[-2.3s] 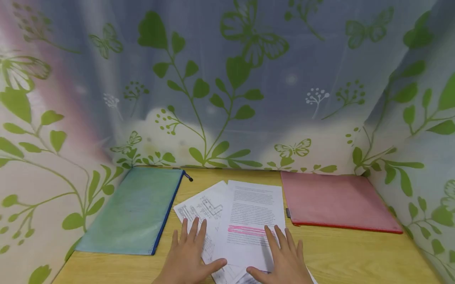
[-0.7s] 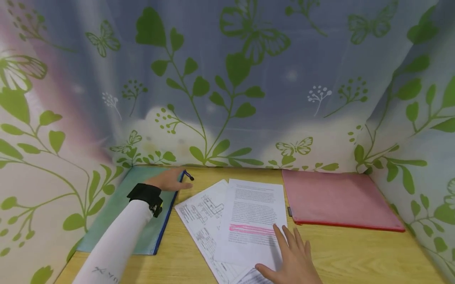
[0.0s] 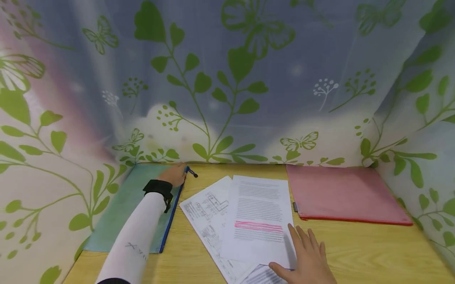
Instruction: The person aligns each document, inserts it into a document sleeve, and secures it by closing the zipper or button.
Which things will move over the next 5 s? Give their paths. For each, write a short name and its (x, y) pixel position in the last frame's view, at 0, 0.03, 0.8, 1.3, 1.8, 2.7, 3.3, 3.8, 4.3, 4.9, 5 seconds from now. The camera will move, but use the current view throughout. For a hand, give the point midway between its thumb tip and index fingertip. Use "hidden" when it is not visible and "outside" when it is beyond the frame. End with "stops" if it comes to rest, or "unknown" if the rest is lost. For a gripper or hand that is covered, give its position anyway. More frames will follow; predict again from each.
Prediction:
green mesh pouch with blue zipper: (132, 204) (132, 204) (131, 216) (143, 227) (169, 240) (204, 251) (209, 253) (209, 257) (208, 256) (208, 251) (206, 249)
left hand: (188, 169) (188, 169) (186, 170) (181, 167) (199, 179) (231, 193) (235, 197) (236, 202) (235, 201) (232, 198) (230, 196)
right hand: (276, 238) (276, 238) (281, 235) (281, 233) (285, 221) (254, 203) (236, 202) (238, 205) (238, 206) (239, 216) (237, 217)

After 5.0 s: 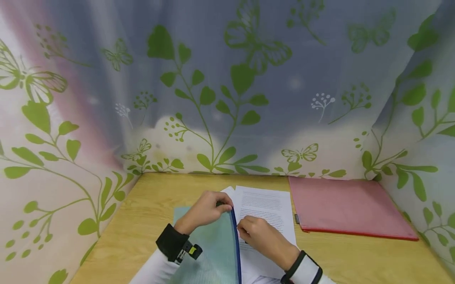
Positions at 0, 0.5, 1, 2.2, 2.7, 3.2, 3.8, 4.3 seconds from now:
green mesh pouch with blue zipper: (206, 252) (205, 249) (202, 247) stops
left hand: (232, 204) (228, 197) (224, 195) (225, 191) (226, 190) (226, 190) (224, 188) (223, 187)
right hand: (238, 225) (238, 238) (241, 255) (243, 268) (243, 268) (243, 268) (241, 272) (240, 276)

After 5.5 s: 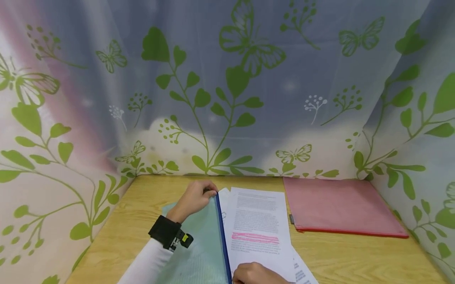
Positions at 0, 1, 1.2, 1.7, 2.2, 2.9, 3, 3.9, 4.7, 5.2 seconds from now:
left hand: (217, 190) (217, 189) (217, 189) (216, 188) (214, 182) (216, 179) (216, 179) (213, 179) stops
right hand: (232, 283) outside outside outside (236, 265) (236, 256) (235, 257) (235, 270) (235, 275) (235, 276)

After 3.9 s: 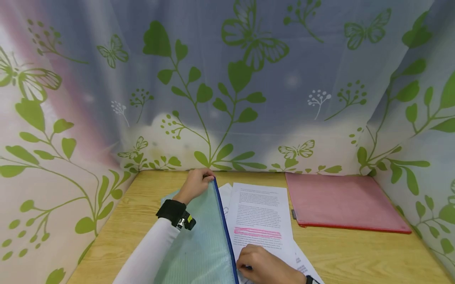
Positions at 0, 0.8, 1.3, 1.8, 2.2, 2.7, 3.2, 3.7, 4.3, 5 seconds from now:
right hand: (237, 264) (237, 269) (238, 270) (238, 274) (240, 272) (240, 274) (242, 277) (242, 280) (243, 279) (245, 268)

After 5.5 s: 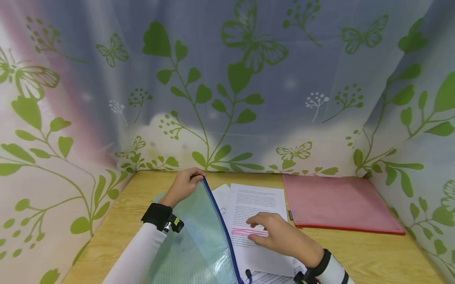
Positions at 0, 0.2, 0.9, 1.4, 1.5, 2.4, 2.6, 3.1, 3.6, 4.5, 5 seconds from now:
left hand: (205, 175) (205, 175) (205, 175) (207, 175) (209, 175) (197, 176) (195, 181) (206, 207) (217, 221) (217, 228) (213, 232)
right hand: (246, 226) (243, 216) (226, 221) (228, 229) (229, 230) (228, 230) (228, 230) (226, 230) (223, 230) (219, 228) (220, 228)

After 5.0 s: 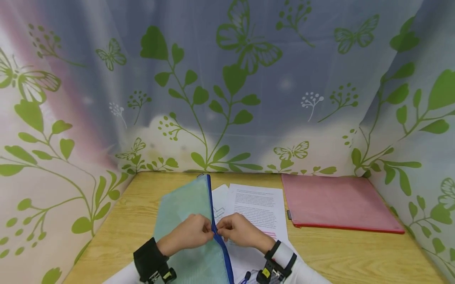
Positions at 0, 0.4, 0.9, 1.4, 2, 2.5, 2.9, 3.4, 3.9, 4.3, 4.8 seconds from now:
text sheet with pink highlight: (254, 227) (254, 227) (254, 227) (254, 227) (254, 227) (254, 227) (253, 226) (252, 220) (251, 212) stops
left hand: (210, 232) (205, 224) (194, 221) (188, 222) (194, 223) (194, 223) stops
right hand: (217, 228) (219, 227) (225, 226) (228, 224) (226, 226) (238, 237) (242, 265) (242, 260) (241, 248) (244, 233) (274, 197)

